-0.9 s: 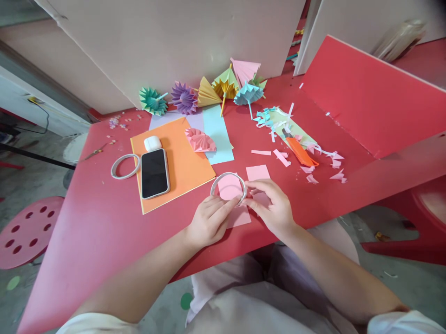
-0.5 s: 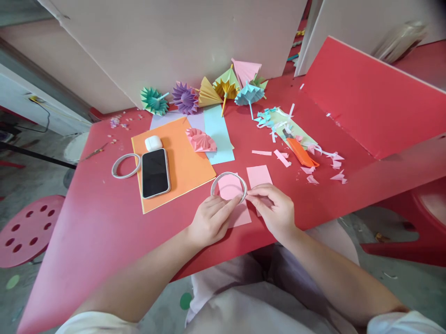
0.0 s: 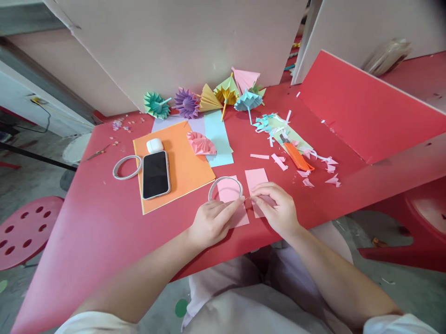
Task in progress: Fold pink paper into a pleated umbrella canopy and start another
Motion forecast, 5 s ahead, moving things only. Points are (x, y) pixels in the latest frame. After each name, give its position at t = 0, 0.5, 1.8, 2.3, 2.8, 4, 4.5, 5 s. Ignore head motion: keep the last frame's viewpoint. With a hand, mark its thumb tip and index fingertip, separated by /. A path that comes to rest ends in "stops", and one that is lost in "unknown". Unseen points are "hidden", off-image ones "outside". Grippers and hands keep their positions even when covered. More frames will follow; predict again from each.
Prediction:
thin white tape roll: (226, 194) (223, 190) (233, 163) (239, 189) (243, 194) (235, 195) stops
pink paper rectangle: (259, 191) (262, 195) (250, 208) (253, 207) (253, 207) (256, 200) stops
pink paper rectangle: (233, 200) (230, 190) (245, 170) stops
left hand: (228, 212)/(243, 198) (225, 202)/(244, 192) (237, 180)/(248, 168) (243, 206)/(255, 194) (240, 212)/(260, 203) (242, 205)/(255, 195) (239, 205)/(251, 194) (239, 204)/(248, 198)
right hand: (254, 196)/(252, 199) (265, 210)/(256, 202) (265, 205)/(257, 202) (261, 188)/(255, 183) (263, 196)/(259, 188) (268, 182)/(265, 185) stops

